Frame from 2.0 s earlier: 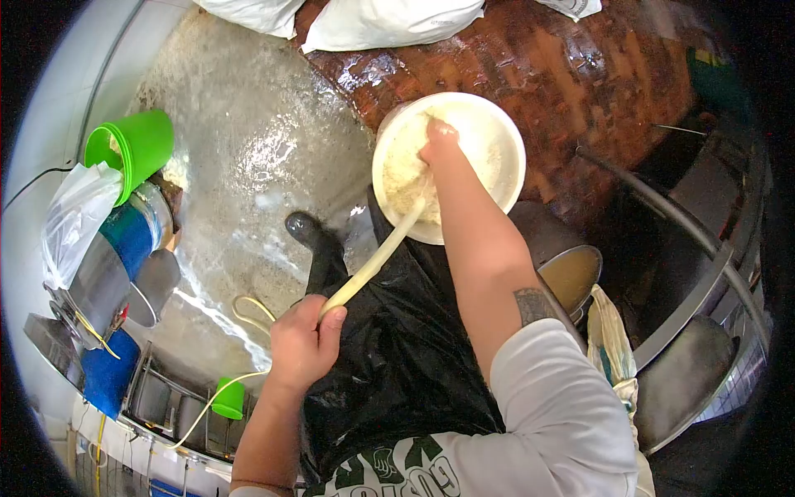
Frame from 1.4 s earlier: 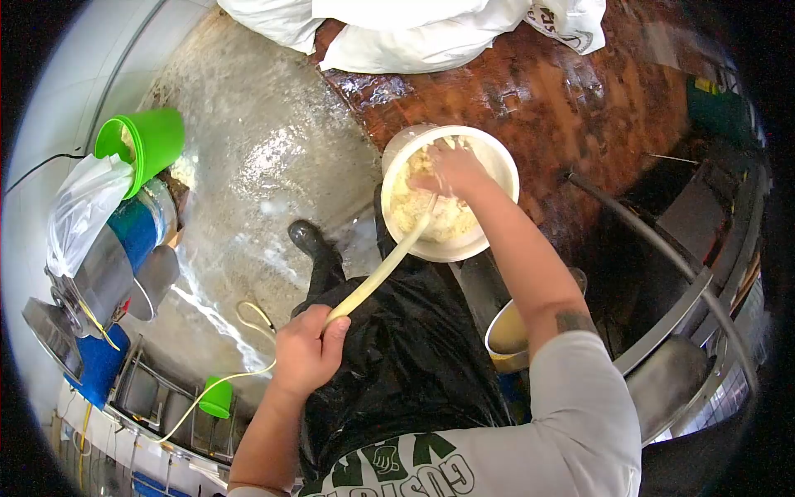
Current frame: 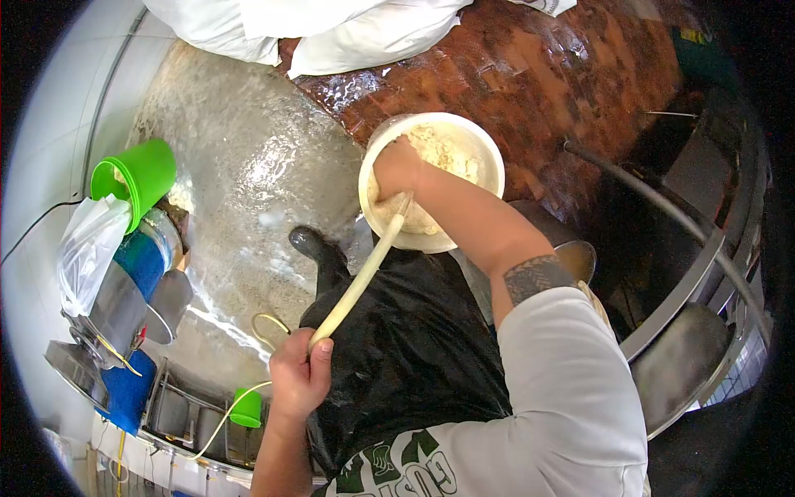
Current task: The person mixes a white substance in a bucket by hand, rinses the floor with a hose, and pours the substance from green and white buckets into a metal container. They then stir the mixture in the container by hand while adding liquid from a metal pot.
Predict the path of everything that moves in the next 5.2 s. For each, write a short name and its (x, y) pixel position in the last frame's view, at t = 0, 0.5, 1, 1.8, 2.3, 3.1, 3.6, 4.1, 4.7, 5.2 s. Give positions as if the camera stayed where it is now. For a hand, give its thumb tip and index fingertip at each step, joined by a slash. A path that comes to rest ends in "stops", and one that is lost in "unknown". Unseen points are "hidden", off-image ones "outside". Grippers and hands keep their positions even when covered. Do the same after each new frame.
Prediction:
pale yellow water hose: (358, 286) (355, 278) (369, 290) (370, 296) (372, 293) (357, 292) (365, 289) (368, 286) (347, 332) (346, 430)
left hand: (326, 340)/(317, 342) (326, 332)/(317, 334) (332, 347)/(324, 349) (330, 351)/(320, 351) (338, 340)/(326, 340) (318, 347)/(309, 352) (330, 341)/(319, 340) (334, 335)/(321, 337) (315, 378)/(304, 380) (314, 464)/(301, 455)
right hand: (385, 197)/(382, 168) (382, 172)/(388, 162) (427, 179)/(429, 163) (408, 216)/(413, 173) (402, 187)/(406, 184) (395, 200)/(404, 187) (423, 176)/(430, 155) (421, 172)/(429, 168) (395, 208)/(388, 170) (439, 192)/(446, 172)

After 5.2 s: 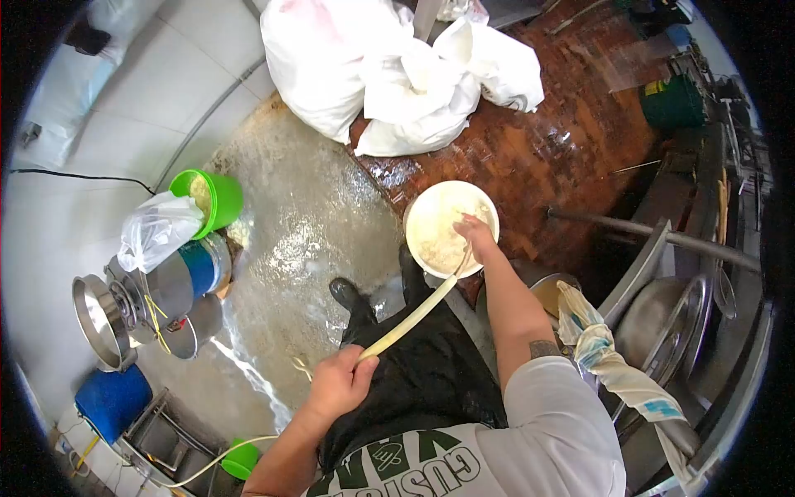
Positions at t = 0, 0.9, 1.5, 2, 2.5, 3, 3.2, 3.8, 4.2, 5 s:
pale yellow water hose: (407, 323) (311, 412) (176, 374) (156, 331) (152, 293) (139, 276) (158, 280) (154, 337) (149, 335) (159, 313)
left hand: (376, 361)/(363, 363) (304, 433)/(300, 419) (185, 383)/(191, 387) (165, 346)/(173, 354) (157, 310)/(163, 323) (136, 289)/(146, 299) (160, 313)/(169, 316) (147, 396)/(156, 404) (147, 403)/(156, 410) (155, 404)/(157, 403)
right hand: (457, 222)/(460, 215) (423, 245)/(419, 250) (257, 259)/(264, 259) (409, 231)/(415, 229) (232, 176)/(241, 173) (127, 250)/(133, 245) (134, 237)/(136, 236) (132, 208)/(139, 206) (117, 206)/(119, 207) (149, 177)/(151, 180)

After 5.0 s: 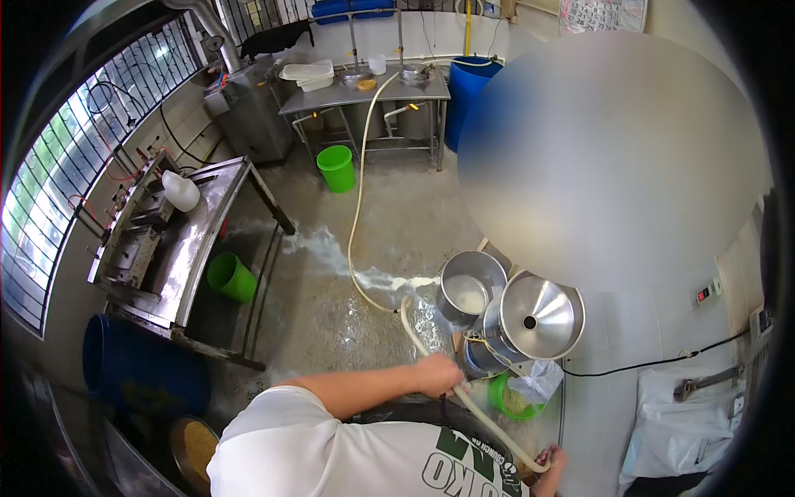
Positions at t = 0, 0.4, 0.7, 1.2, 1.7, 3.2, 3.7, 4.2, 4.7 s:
pale yellow water hose: (487, 422) (474, 432) (475, 433) (485, 441) (487, 443) (486, 443) (492, 445) (479, 459) (461, 450)
left hand: (452, 393)/(452, 388) (462, 396)/(445, 388) (466, 397)/(449, 388) (473, 399)/(456, 389) (475, 405)/(458, 395) (473, 402)/(456, 394) (481, 412)/(463, 405) (462, 426)/(444, 420) (440, 416)/(424, 407)
right hand: (552, 449)/(548, 452) (549, 449)/(543, 454) (548, 454)/(544, 456) (552, 458)/(549, 458) (555, 456)/(555, 455) (554, 461)/(551, 460) (547, 460)/(543, 464) (546, 459)/(544, 458) (535, 467)/(532, 466)

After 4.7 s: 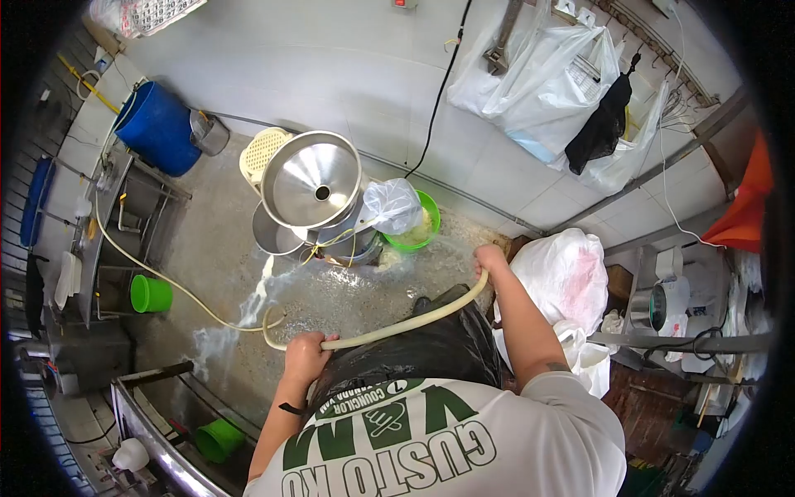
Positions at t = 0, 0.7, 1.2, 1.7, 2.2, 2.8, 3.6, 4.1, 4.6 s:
pale yellow water hose: (397, 328) (369, 369) (371, 363) (385, 361) (392, 342) (396, 339) (411, 329) (409, 331) (358, 330)
left hand: (336, 340)/(321, 349) (307, 367)/(295, 373) (307, 363)/(295, 373) (320, 361)/(306, 372) (328, 359)/(315, 369) (333, 357)/(320, 367) (355, 346)/(340, 358) (349, 348)/(336, 361) (286, 363)/(282, 372)
right hand: (475, 253)/(472, 255) (460, 285)/(459, 286) (437, 272)/(437, 277) (442, 270)/(439, 268) (475, 259)/(475, 263) (479, 267)/(483, 264) (475, 253)/(474, 256) (465, 246)/(464, 247) (431, 261)/(432, 266)

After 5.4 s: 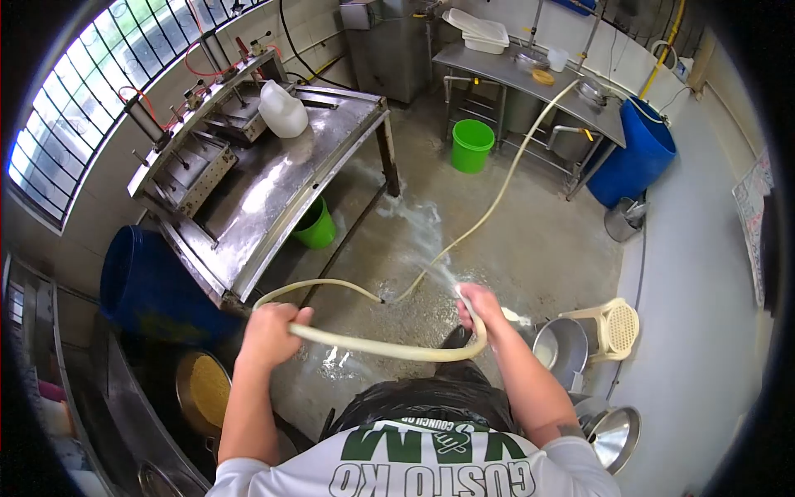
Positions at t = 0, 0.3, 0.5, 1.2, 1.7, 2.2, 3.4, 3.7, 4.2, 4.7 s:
pale yellow water hose: (385, 349) (399, 301) (423, 246) (510, 249) (557, 239) (551, 251) (565, 239) (567, 243) (565, 242) (535, 183)
left hand: (308, 314)/(292, 326) (305, 257)/(290, 274) (338, 249)/(324, 249) (496, 231)/(494, 235) (551, 231)/(546, 235) (549, 242)/(543, 245) (565, 227)/(558, 229) (568, 232)/(561, 233) (566, 230)/(558, 232) (527, 178)/(522, 184)
right hand: (463, 289)/(458, 294) (425, 195)/(417, 194) (465, 175)/(463, 171) (530, 265)/(524, 272) (532, 358)/(526, 362) (538, 350)/(531, 350) (527, 360)/(520, 358) (534, 369)/(530, 373) (533, 371)/(528, 372) (538, 387)/(533, 393)

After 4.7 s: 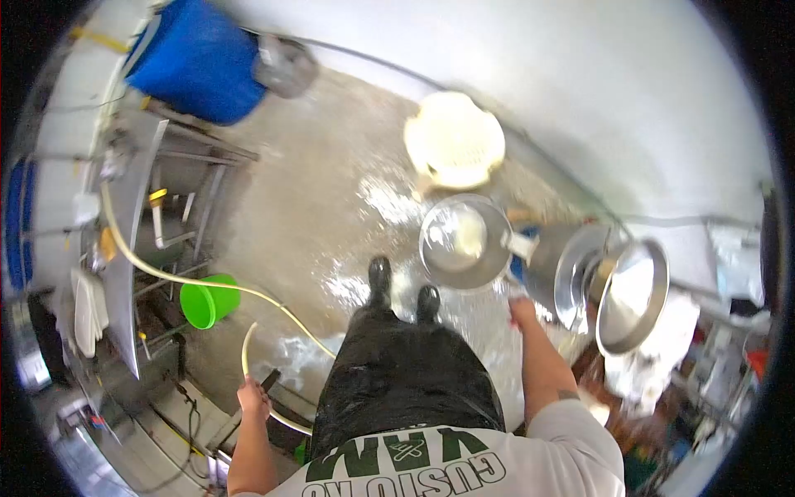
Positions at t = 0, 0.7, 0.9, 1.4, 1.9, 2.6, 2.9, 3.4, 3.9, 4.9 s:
pale yellow water hose: (246, 353) (186, 275) (176, 232) (140, 117) (154, 82) (122, 88) (98, 130) (90, 160) (110, 189) (125, 208)
left hand: (245, 373)/(257, 383) (182, 320)/(196, 331) (170, 275)/(185, 287) (135, 138)/(140, 153) (147, 99)/(151, 110) (116, 105)/(120, 112) (88, 145)/(93, 147) (90, 153)/(94, 149) (110, 174)/(119, 170) (131, 197)/(144, 194)
right hand: (506, 303)/(511, 306) (241, 207)/(241, 208) (223, 161)/(222, 162) (224, 84)/(231, 86) (221, 71)/(230, 68) (172, 74)/(178, 73) (112, 102)/(115, 103) (78, 164)/(74, 168) (92, 147)/(92, 150) (104, 146)/(104, 140)

